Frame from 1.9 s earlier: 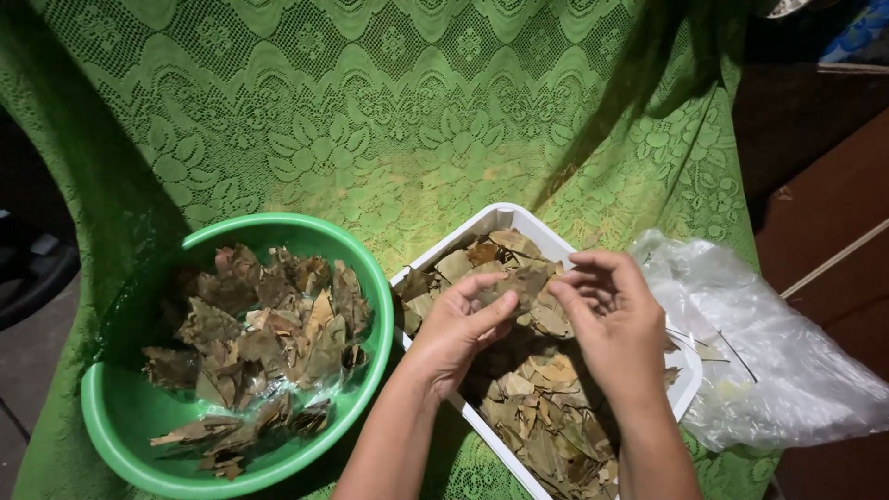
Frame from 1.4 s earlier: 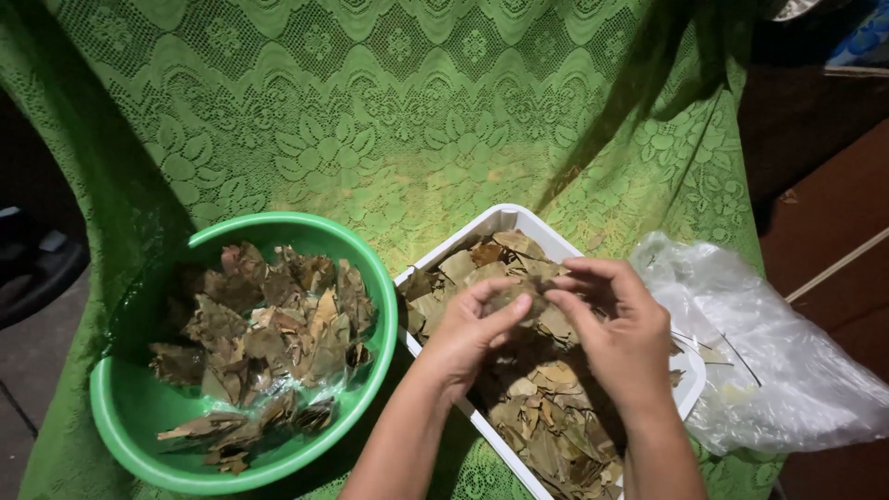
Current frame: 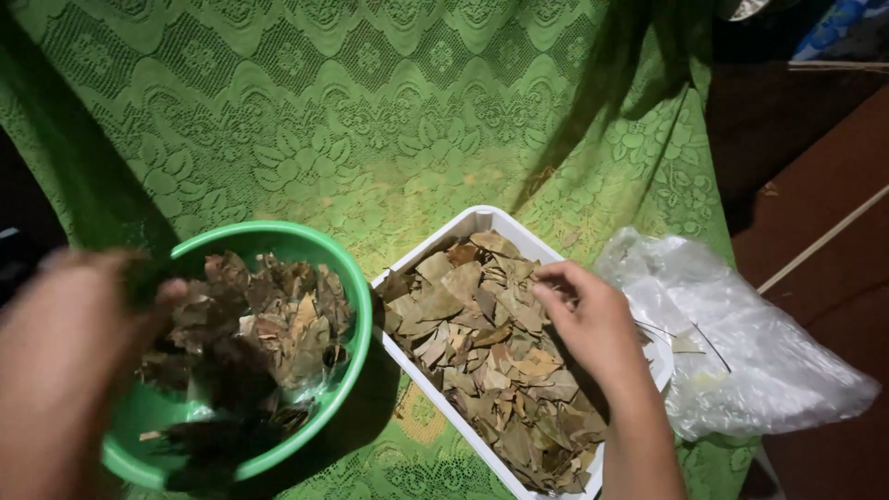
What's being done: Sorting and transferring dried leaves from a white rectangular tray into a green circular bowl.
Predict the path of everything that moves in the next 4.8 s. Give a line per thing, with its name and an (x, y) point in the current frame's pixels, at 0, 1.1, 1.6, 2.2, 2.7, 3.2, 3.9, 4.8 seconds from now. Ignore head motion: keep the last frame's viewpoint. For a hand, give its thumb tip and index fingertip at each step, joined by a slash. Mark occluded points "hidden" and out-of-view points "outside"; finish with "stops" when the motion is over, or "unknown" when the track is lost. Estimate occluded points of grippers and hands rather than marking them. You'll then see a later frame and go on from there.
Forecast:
small clear plastic pouch: hidden (662, 304) (577, 259) (503, 282) (497, 277) (490, 282) (485, 290) (475, 292)
right hand: (539, 293)/(536, 277) (676, 297)/(674, 291) (609, 247)/(598, 238) (521, 269)/(511, 261) (525, 266)/(506, 262) (509, 281)/(505, 270) (493, 295)/(485, 288) (477, 308)/(466, 283)

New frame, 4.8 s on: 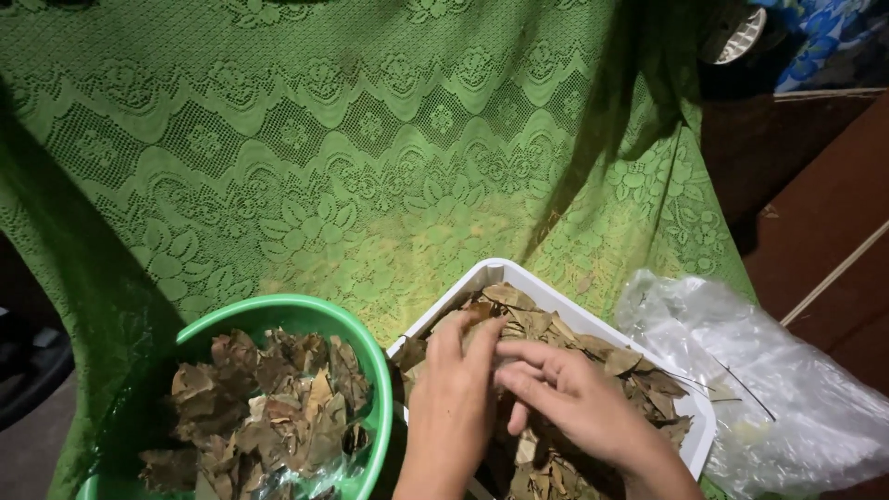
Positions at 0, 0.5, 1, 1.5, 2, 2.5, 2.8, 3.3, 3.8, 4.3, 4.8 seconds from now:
small clear plastic pouch: (496, 361) (439, 349) (446, 355) (477, 361) (497, 355) (497, 355) (494, 358) (490, 361) (468, 355) (487, 357) (493, 355)
small olive dried leaf: hidden hidden hidden (535, 365) (521, 338) (523, 346) (503, 348) hidden hidden hidden hidden
left hand: (481, 371)/(493, 319) (435, 361)/(434, 340) (443, 368)/(439, 341) (468, 388)/(472, 347) (491, 382)/(485, 353) (492, 379)/(485, 354) (488, 379)/(481, 353) (486, 382)/(482, 349) (474, 373)/(468, 341) (483, 382)/(473, 349) (479, 382)/(470, 348)
right hand: (501, 380)/(485, 350) (525, 375)/(518, 343) (539, 399)/(521, 387) (559, 364)/(548, 358) (519, 351)/(528, 339) (537, 335)/(546, 328) (518, 348)/(525, 335) (516, 351)/(514, 338) (540, 424)/(536, 419) (577, 329)/(581, 322) (568, 333)/(570, 328)

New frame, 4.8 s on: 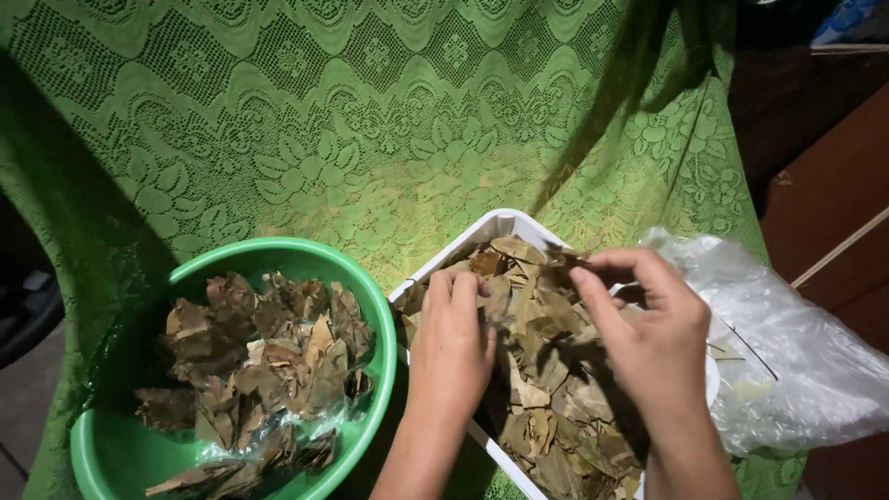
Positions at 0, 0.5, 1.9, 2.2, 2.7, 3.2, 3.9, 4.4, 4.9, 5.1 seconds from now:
small clear plastic pouch: (500, 306) (503, 309) (509, 323) (512, 316) (515, 317) (516, 318) (512, 308) (524, 301) (517, 294) (520, 293)
large brown dried leaf: (550, 282) (525, 309) (516, 323) (533, 313) (522, 316) hidden hidden hidden hidden hidden
left hand: (484, 332)/(477, 297) (492, 338)/(486, 301) (499, 337)/(497, 308) (522, 341)/(513, 307) (509, 343)/(504, 308) (510, 341)/(505, 304) (516, 333)/(503, 295) (507, 298)/(507, 279) (514, 305)/(512, 283) (520, 303)/(523, 284)
right hand: (583, 283)/(586, 277) (542, 291)/(548, 262) (532, 321)/(521, 314) (559, 297)/(549, 279) (543, 316)/(542, 295) (534, 314)/(530, 271) (509, 326)/(509, 282) (546, 296)/(557, 261) (529, 306)/(545, 258) (530, 305)/(542, 265)

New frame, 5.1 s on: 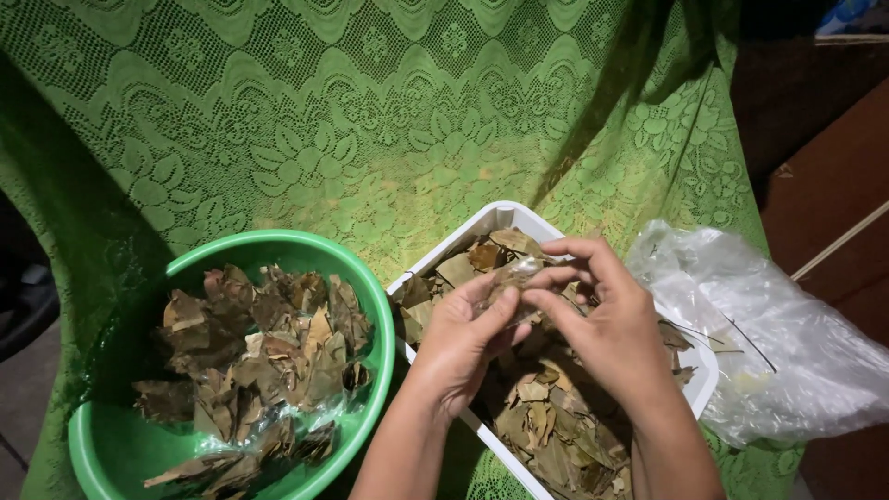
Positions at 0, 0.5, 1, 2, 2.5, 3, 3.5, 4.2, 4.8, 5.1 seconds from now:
small clear plastic pouch: (521, 285) (524, 283) (529, 299) (520, 296) (519, 291) (510, 293) (471, 272) (514, 290) (522, 291) (523, 294)
narrow tan dried leaf: hidden hidden hidden hidden hidden hidden hidden (579, 261) (546, 264) (532, 273)
left hand: (521, 296)/(524, 276) (507, 295)/(505, 274) (516, 299)/(514, 277) (515, 292)/(510, 270) (496, 276)/(519, 272) (502, 282)/(511, 270) (444, 261)/(458, 251) (488, 280)/(499, 272) (493, 277)/(502, 271) (496, 281)/(507, 275)
right hand: (531, 297)/(544, 257) (551, 281)/(562, 253) (555, 285)/(550, 261) (530, 296)/(539, 280) (546, 272)/(562, 258) (528, 291)/(548, 250) (506, 362)/(504, 347) (600, 266)/(598, 240) (568, 268)/(574, 250) (540, 281)/(550, 273)

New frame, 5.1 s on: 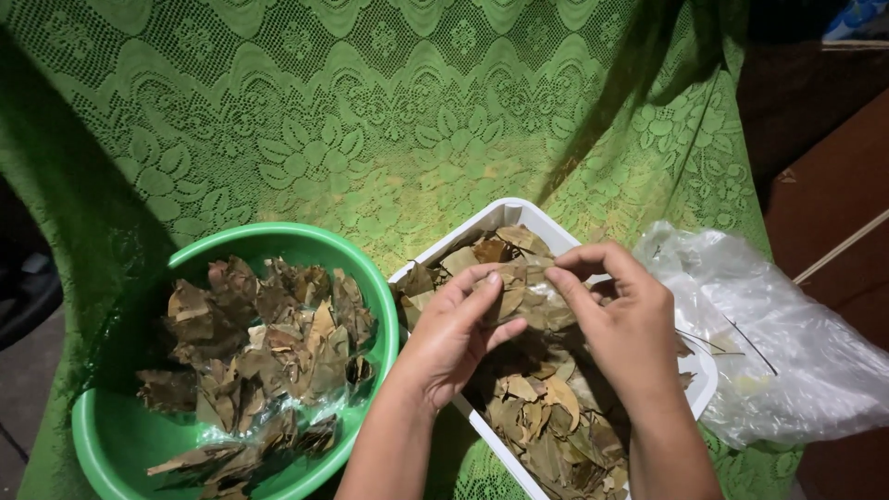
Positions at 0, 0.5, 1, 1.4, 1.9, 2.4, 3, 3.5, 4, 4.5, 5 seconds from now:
small clear plastic pouch: (529, 292) (527, 294) (486, 270) (494, 274) (510, 288) (527, 296) (529, 309) (538, 314) (520, 301) (512, 284) (506, 285)
pale dried leaf piece: hidden hidden (514, 402) (558, 302) (585, 262) (552, 282) hidden hidden hidden hidden hidden
left hand: (503, 278)/(513, 273) (498, 284)/(508, 275) (469, 259)/(469, 260) (485, 264)/(494, 262) (501, 277)/(505, 273) (511, 286)/(515, 278) (533, 310)/(540, 296) (536, 315)/(538, 302) (516, 295)/(520, 286) (493, 269)/(494, 260) (492, 268)/(501, 269)
right hand: (546, 279)/(557, 271) (556, 279)/(573, 255) (512, 423)/(513, 399) (584, 298)/(578, 298) (604, 275)/(610, 263) (571, 295)/(569, 290) (557, 317)/(551, 295) (550, 330)/(543, 311) (550, 302)/(549, 297) (549, 327)/(548, 314) (541, 309)/(535, 286)

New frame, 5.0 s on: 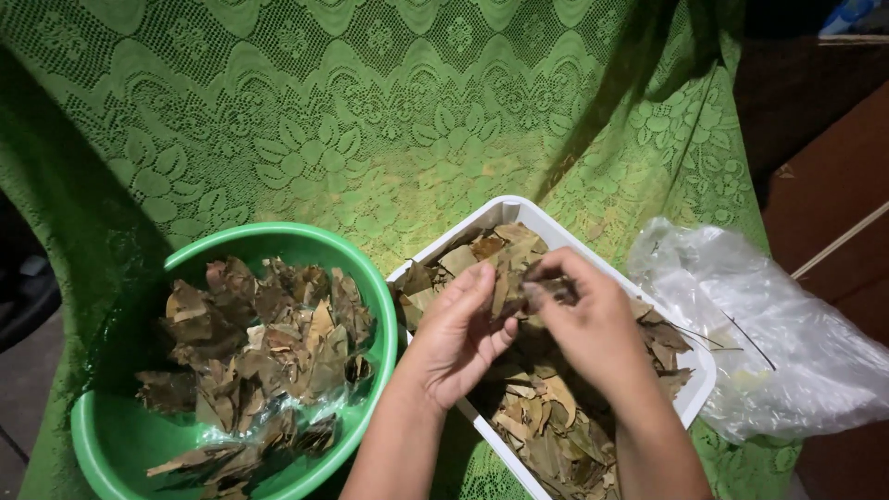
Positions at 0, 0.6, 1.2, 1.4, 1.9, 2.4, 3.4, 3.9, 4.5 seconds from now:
small clear plastic pouch: (504, 283) (513, 279) (526, 287) (525, 287) (529, 295) (527, 297) (446, 264) (497, 284) (521, 301)
dark dried leaf piece: (546, 290) (538, 288) (557, 256) (557, 258) (545, 267) hidden hidden hidden hidden
olive dried leaf piece: hidden hidden hidden hidden hidden hidden (485, 375) (576, 281) (555, 288)
left hand: (490, 266)/(499, 267) (490, 267)/(500, 271) (513, 280)/(516, 282) (511, 277)/(514, 277) (517, 284)/(518, 283) (521, 291)/(523, 283) (449, 253)/(455, 256) (496, 275)/(499, 267) (519, 299)/(522, 278)
right hand: (540, 307)/(533, 284) (530, 312)/(524, 299) (578, 270)/(585, 257) (576, 273)/(583, 261) (559, 290)/(561, 279) (555, 292)/(557, 283) (502, 374)/(492, 370) (596, 294)/(577, 275) (575, 300)/(570, 261)

